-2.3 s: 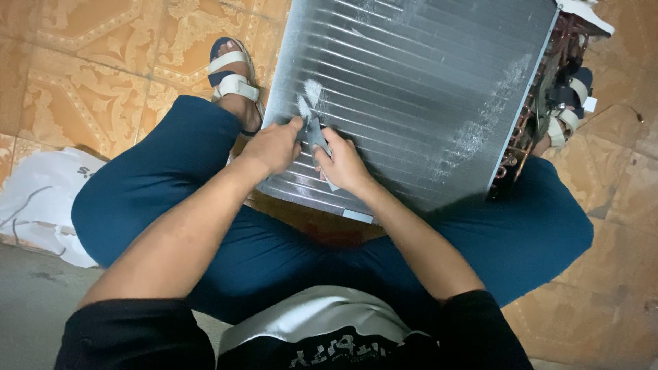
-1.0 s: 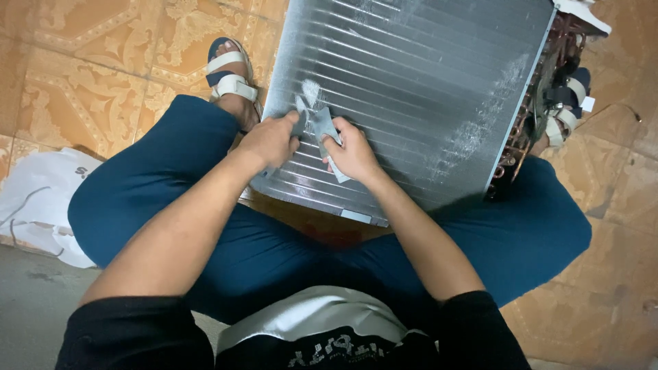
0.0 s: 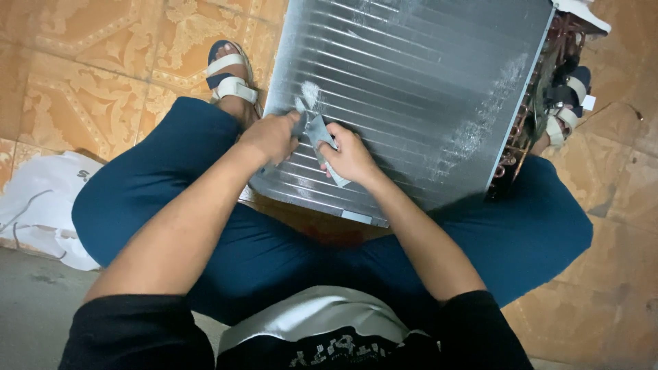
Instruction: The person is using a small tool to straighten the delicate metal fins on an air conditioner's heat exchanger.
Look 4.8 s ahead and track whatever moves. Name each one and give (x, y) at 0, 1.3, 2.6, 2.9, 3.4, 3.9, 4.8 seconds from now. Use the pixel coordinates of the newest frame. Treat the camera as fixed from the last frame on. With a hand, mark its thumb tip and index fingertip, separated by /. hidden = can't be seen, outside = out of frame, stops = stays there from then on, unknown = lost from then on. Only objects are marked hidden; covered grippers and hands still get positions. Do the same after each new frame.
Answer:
flat gray metal strip: (327, 150) (326, 149) (324, 154) (322, 154) (321, 154) (319, 154) (333, 136)
right hand: (319, 145)/(317, 143) (321, 144)/(318, 141) (319, 146)/(320, 149) (319, 149)/(319, 152) (316, 150)/(316, 153) (314, 148)/(315, 152) (328, 127)/(325, 125)

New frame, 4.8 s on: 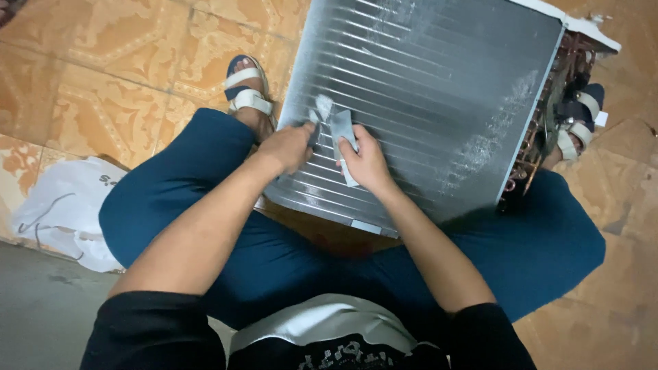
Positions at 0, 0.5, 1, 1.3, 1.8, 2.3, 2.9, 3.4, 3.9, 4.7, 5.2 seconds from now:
flat gray metal strip: (345, 148) (341, 157) (338, 161) (334, 161) (332, 162) (349, 148) (341, 160) stops
right hand: (341, 139)/(339, 137) (338, 151)/(338, 143) (331, 155)/(330, 149) (329, 156)/(328, 152) (326, 155)/(323, 149) (345, 139)/(344, 128) (335, 156)/(333, 147) stops

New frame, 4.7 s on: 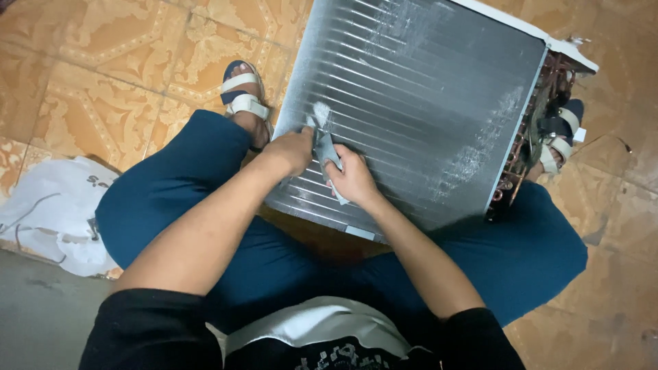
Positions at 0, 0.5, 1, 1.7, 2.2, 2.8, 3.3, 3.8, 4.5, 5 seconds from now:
right hand: (327, 163)/(324, 153) (329, 164)/(325, 156) (325, 164)/(324, 158) (335, 151)/(333, 145) (330, 158)/(328, 152) (330, 161)/(327, 154) (331, 161)/(328, 155) (330, 160)/(327, 155) (334, 150)/(330, 142) (332, 155)/(328, 149)

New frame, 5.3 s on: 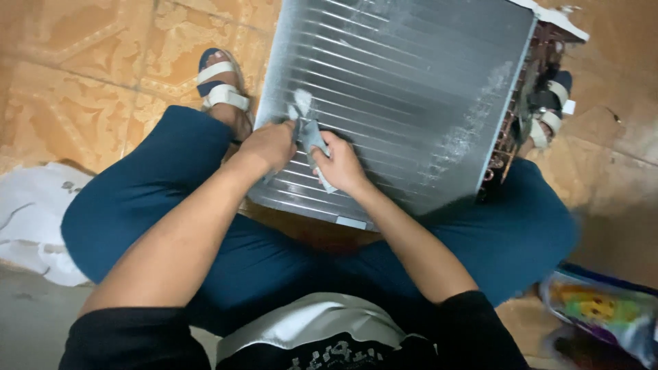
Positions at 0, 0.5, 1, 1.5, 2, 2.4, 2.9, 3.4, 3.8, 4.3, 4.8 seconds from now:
flat gray metal strip: (319, 155) (320, 159) (321, 159) (323, 153) (347, 158) (318, 152) (312, 158) (311, 157) (316, 156) stops
narrow gray metal blade: (291, 139) (293, 141) (294, 139) (295, 137) (321, 133) (285, 133) (286, 132) (286, 129) (290, 127) (289, 133) (290, 135)
left hand: (295, 148)/(289, 130) (288, 151)/(285, 133) (280, 151)/(288, 130) (288, 147)/(289, 127) (318, 145)/(314, 127) (281, 145)/(276, 127) (282, 143)/(277, 129) (279, 140)/(277, 125) (285, 140)/(280, 124) (285, 141)/(281, 127) (288, 147)/(283, 134)
right hand: (315, 150)/(311, 141) (314, 155)/(313, 146) (313, 158)/(315, 147) (316, 143)/(319, 141) (343, 147)/(346, 147) (308, 149)/(314, 138) (308, 156)/(308, 142) (306, 152)/(308, 140) (312, 146)/(311, 142) (311, 147)/(309, 142) (313, 151)/(311, 141)

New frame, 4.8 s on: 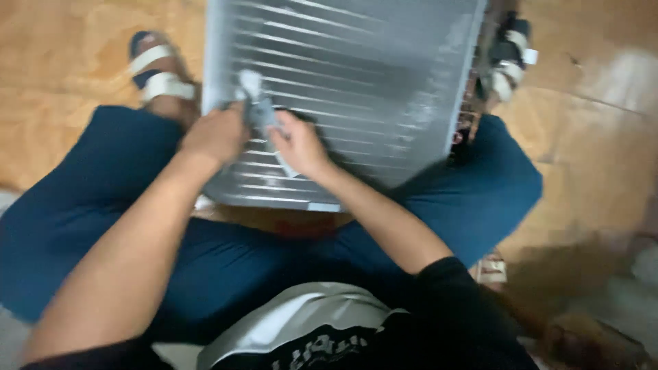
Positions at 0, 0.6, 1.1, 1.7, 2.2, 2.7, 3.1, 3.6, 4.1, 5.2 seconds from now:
right hand: (271, 133)/(269, 122) (272, 132)/(270, 123) (273, 130)/(270, 123) (269, 130)/(268, 121) (268, 131)/(263, 122) (279, 119)/(273, 111) (274, 124)/(268, 118) (274, 127)/(268, 121) (270, 128)/(268, 123) (269, 130)/(267, 119)

